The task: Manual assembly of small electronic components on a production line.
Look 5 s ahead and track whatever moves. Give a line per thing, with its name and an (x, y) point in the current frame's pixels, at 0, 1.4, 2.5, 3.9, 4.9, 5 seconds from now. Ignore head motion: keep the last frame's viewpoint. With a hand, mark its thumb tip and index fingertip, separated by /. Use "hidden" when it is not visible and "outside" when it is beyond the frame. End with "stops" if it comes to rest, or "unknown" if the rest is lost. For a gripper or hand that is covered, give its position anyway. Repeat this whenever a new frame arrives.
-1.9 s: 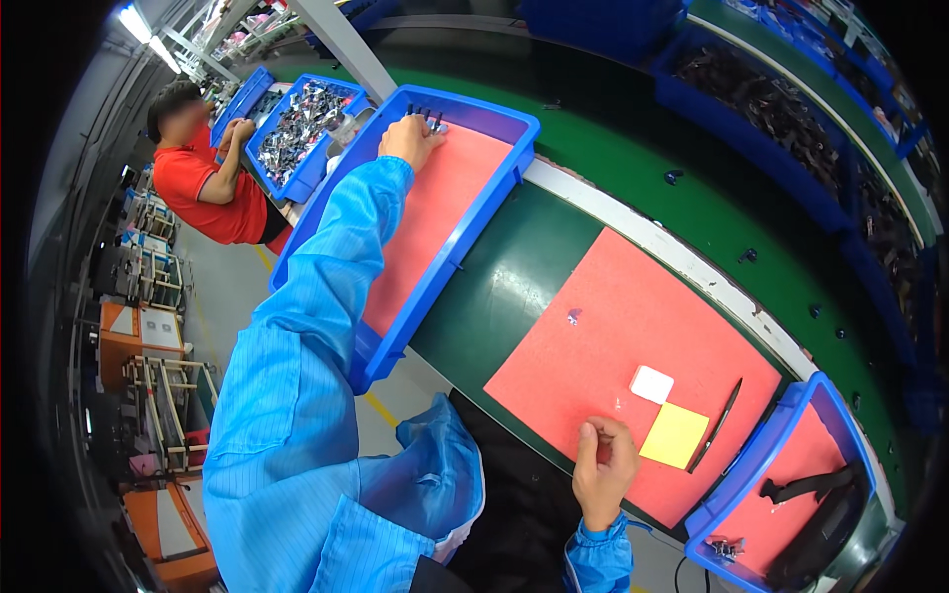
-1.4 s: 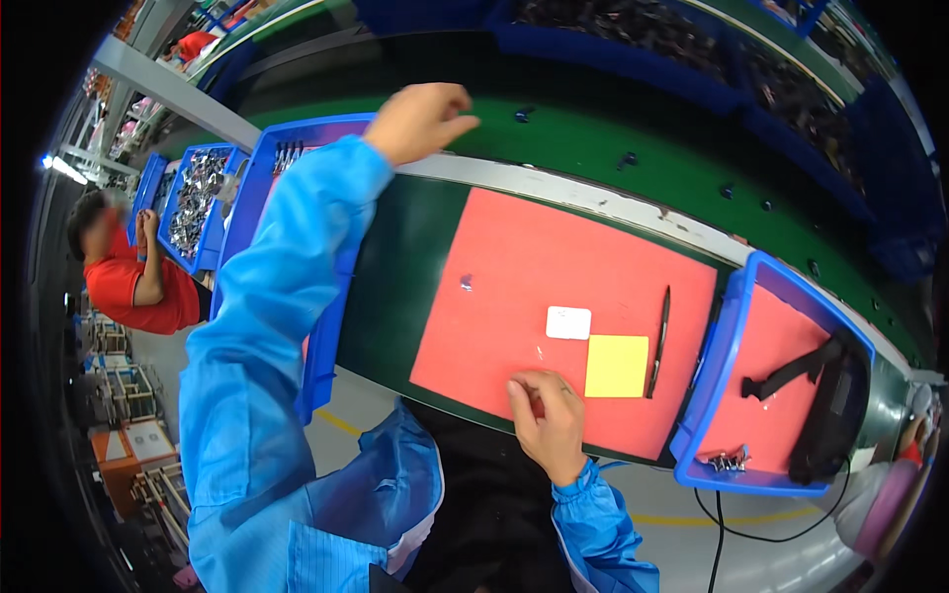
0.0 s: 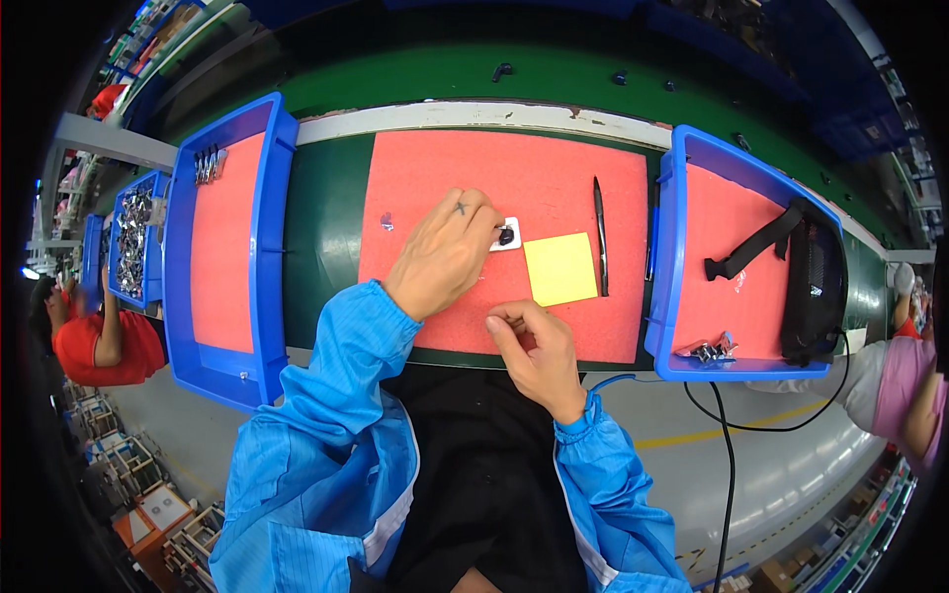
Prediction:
dark blue earbud: (504, 234) (510, 231) (480, 233) (500, 281) (532, 311) (537, 322)
metal spring clip with blue tips: (712, 351) (712, 351) (529, 304) (542, 294) (550, 320) (553, 332)
left hand: (491, 235)/(494, 224) (495, 226)/(489, 220) (475, 252)/(466, 215) (480, 295)/(486, 261) (507, 321)/(516, 303) (519, 336)/(525, 317)
right hand: (493, 321)/(495, 316) (732, 341)/(743, 328) (521, 339)/(535, 323) (553, 318)/(564, 295) (523, 331)/(544, 292) (531, 342)/(545, 306)

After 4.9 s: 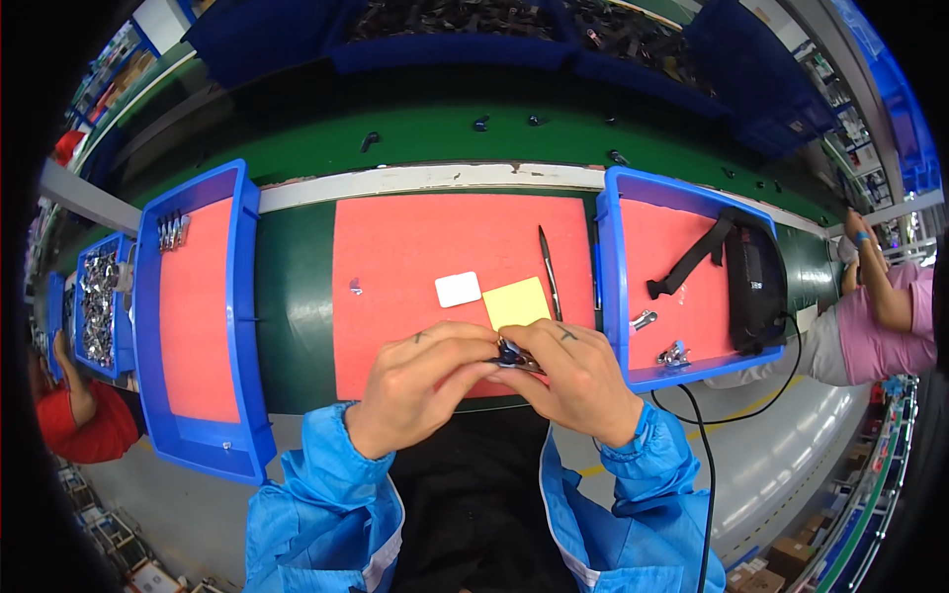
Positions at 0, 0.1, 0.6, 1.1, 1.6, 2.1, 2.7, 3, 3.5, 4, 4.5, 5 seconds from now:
dark blue earbud: (507, 353) (513, 362) (471, 359) (199, 240) hidden hidden hidden hidden hidden hidden hidden hidden
metal spring clip with blue tips: (520, 359) (524, 369) (480, 363) (197, 248) (193, 214) stops
dark blue earbud: (369, 141) (369, 141) (369, 141) (369, 141) (369, 141) (411, 199) (472, 286) (481, 287) (468, 286) (514, 322) (447, 302) (455, 337)
metal spring clip with pink tips: (642, 320) (642, 320) (642, 320) (642, 320) (642, 320) (642, 320) (642, 320) (642, 320) (632, 325) (547, 360) (483, 346) (486, 347)
left hand: (483, 365)/(490, 348) (495, 376)/(499, 359) (454, 405)/(435, 355) (207, 258)/(192, 254) (198, 224)/(185, 236) (337, 147)/(327, 142) (444, 297)/(457, 285) (450, 298)/(459, 283) (444, 283)/(441, 273) (487, 332)/(478, 318) (429, 315)/(410, 291) (434, 358)/(427, 328)
right hand: (498, 371)/(512, 336) (506, 381)/(514, 348) (447, 391)/(458, 363) (427, 382)/(438, 369) (427, 375)/(435, 376) (413, 378)/(423, 375) (407, 382)/(419, 378) (436, 392)/(441, 386) (650, 317)/(656, 310) (562, 369)/(565, 363) (483, 375)/(490, 360) (499, 365)/(507, 354)

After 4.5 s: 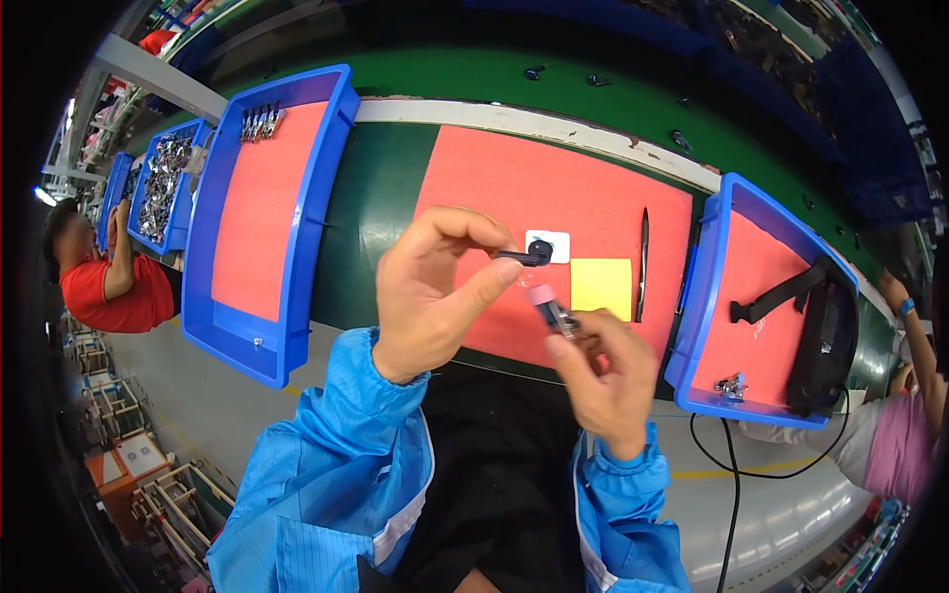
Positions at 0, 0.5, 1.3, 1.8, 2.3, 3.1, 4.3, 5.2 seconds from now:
dark blue earbud: (537, 252) (534, 291) (568, 313) (322, 209) hidden hidden hidden hidden
metal spring clip with pink tips: (555, 313) (561, 313) (576, 324) (329, 218) (286, 116) hidden (283, 122) (283, 122)
dark blue earbud: (534, 71) (534, 71) (534, 71) (534, 71) (534, 71) (534, 71) (557, 250) (555, 245)
left hand: (511, 262)/(497, 230) (502, 310)/(506, 274) (517, 345)/(526, 301) (340, 241)/(333, 203) (295, 128)/(282, 136) (410, 74)/(395, 70) (534, 255)/(546, 246) (525, 247)/(530, 237)
right hand: (545, 343)/(557, 329) (567, 337)/(579, 327) (557, 333)/(578, 298) (543, 299)/(549, 290) (552, 292)/(555, 293) (538, 293)/(541, 293) (551, 298)/(550, 298) (720, 217)/(731, 220)

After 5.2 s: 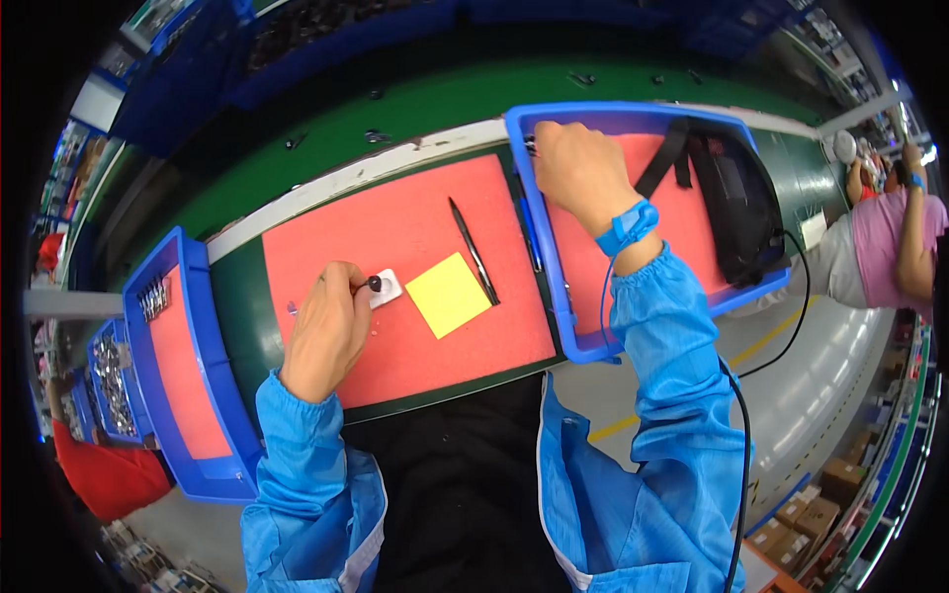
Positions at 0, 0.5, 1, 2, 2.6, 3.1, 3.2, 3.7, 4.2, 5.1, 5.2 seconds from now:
dark blue earbud: (374, 283) (384, 320) (316, 274) (326, 318) (369, 337) (408, 348) (399, 333) (327, 371) (177, 331) hidden hidden
metal spring clip with grey tips: (532, 145) (513, 170) (483, 209) (403, 316) (392, 332) (423, 348) (414, 336) (343, 374) (189, 335) (170, 282) (170, 282)
left hand: (361, 296)/(357, 286) (380, 337)/(371, 329) (319, 294)/(306, 286) (328, 341)/(295, 314) (350, 361)/(330, 333) (381, 362)/(370, 327) (374, 376)/(354, 334) (334, 398)/(312, 375) (197, 347)/(181, 335) (233, 185)/(227, 170) (246, 173)/(245, 158)
right hand: (538, 152)/(553, 148) (557, 137)/(561, 147) (498, 225)/(494, 199) (414, 339)/(423, 324) (427, 345)/(421, 326) (412, 369)/(400, 336) (411, 362)/(401, 331) (330, 388)/(322, 357) (363, 361)/(363, 343) (363, 367)/(363, 358) (360, 367)/(359, 359)

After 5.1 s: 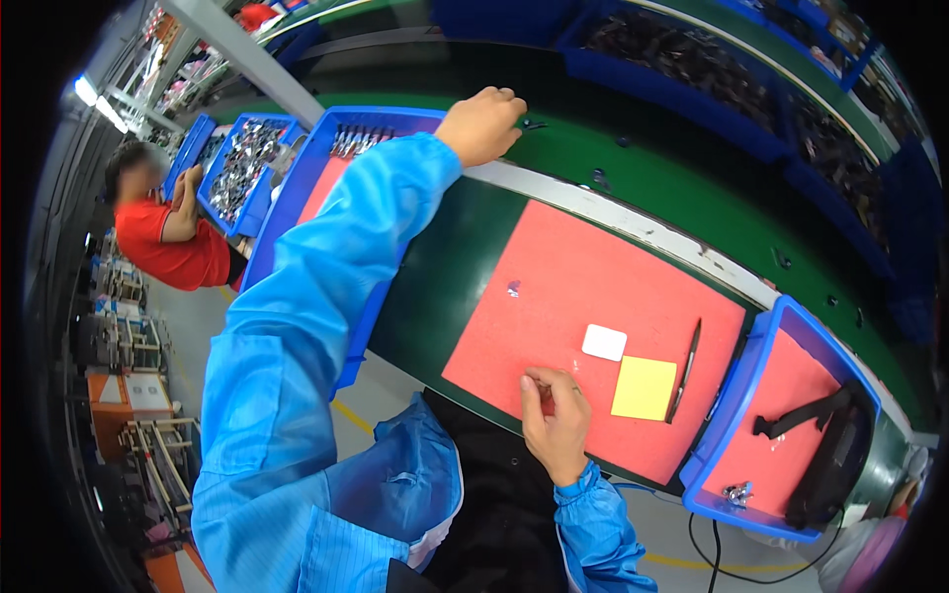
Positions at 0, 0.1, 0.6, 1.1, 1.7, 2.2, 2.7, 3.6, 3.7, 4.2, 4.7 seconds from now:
dark blue earbud: (531, 125) (545, 146) (622, 297) (625, 347) (627, 353) (630, 354) (633, 354) (644, 348) (692, 371) (636, 351) (600, 360)
metal spring clip with blue tips: (737, 492) (737, 492) (737, 492) (737, 492) (737, 492) (737, 492) (737, 492) (749, 442) (692, 428) (579, 375) (636, 392)
left hand: (514, 127)/(517, 110) (525, 124)/(533, 111) (592, 278)/(597, 268) (616, 314)/(604, 307) (597, 332)/(601, 311) (586, 349)/(605, 332) (593, 326)/(597, 318) (595, 328)/(595, 315) (630, 332)/(635, 317) (605, 333)/(611, 331) (577, 354)/(592, 324)
right hand: (527, 381)/(533, 374) (524, 379)/(530, 372) (519, 378)/(524, 373) (514, 381)/(521, 377) (512, 380)/(520, 375) (571, 461)/(581, 455) (763, 486)/(773, 481) (741, 455)/(755, 456) (689, 445)/(706, 442) (575, 393)/(566, 381) (629, 416)/(643, 414)

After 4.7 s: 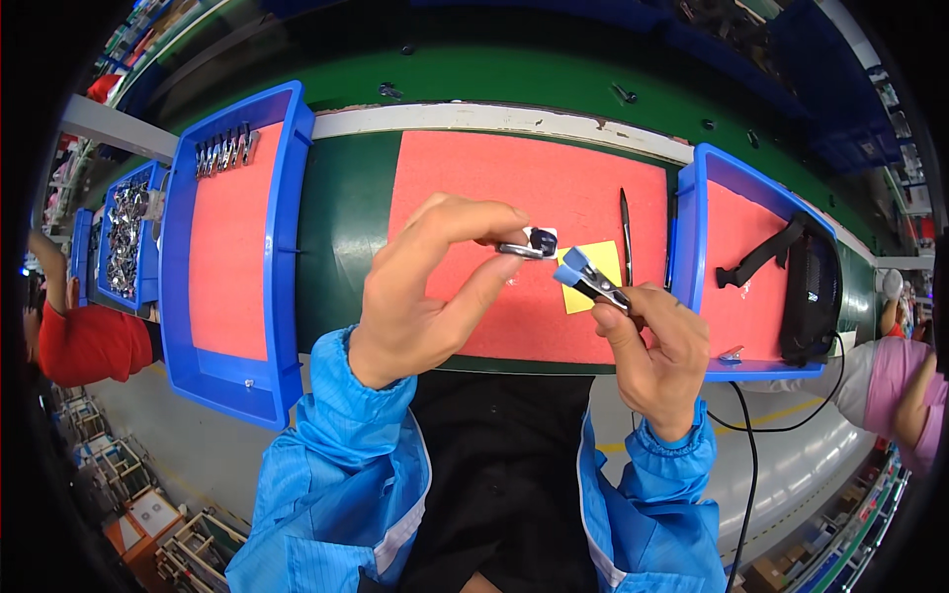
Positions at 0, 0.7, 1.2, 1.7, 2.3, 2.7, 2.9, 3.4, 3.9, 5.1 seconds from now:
dark blue earbud: (541, 242) (552, 291) (558, 293) (556, 293) (572, 301) (578, 310) (576, 309) hidden hidden hidden
metal spring clip with blue tips: (592, 280) (576, 301) (580, 308) (574, 306) (585, 310) (590, 318) (590, 317) (521, 281) (242, 151) hidden
left hand: (511, 261)/(515, 220) (522, 306)/(538, 275) (530, 302)/(540, 275) (528, 306)/(540, 281) (548, 316)/(561, 290) (553, 321)/(560, 306) (554, 320)/(562, 304) (517, 326)/(500, 273) (251, 165)/(236, 173) (350, 69)/(350, 61)
right hand: (593, 309)/(607, 303) (580, 328)/(597, 308) (586, 335)/(601, 318) (582, 331)/(596, 318) (561, 326)/(583, 288) (561, 325)/(580, 292) (558, 329)/(575, 287) (511, 295)/(506, 264) (518, 299)/(516, 290) (500, 305)/(495, 297)

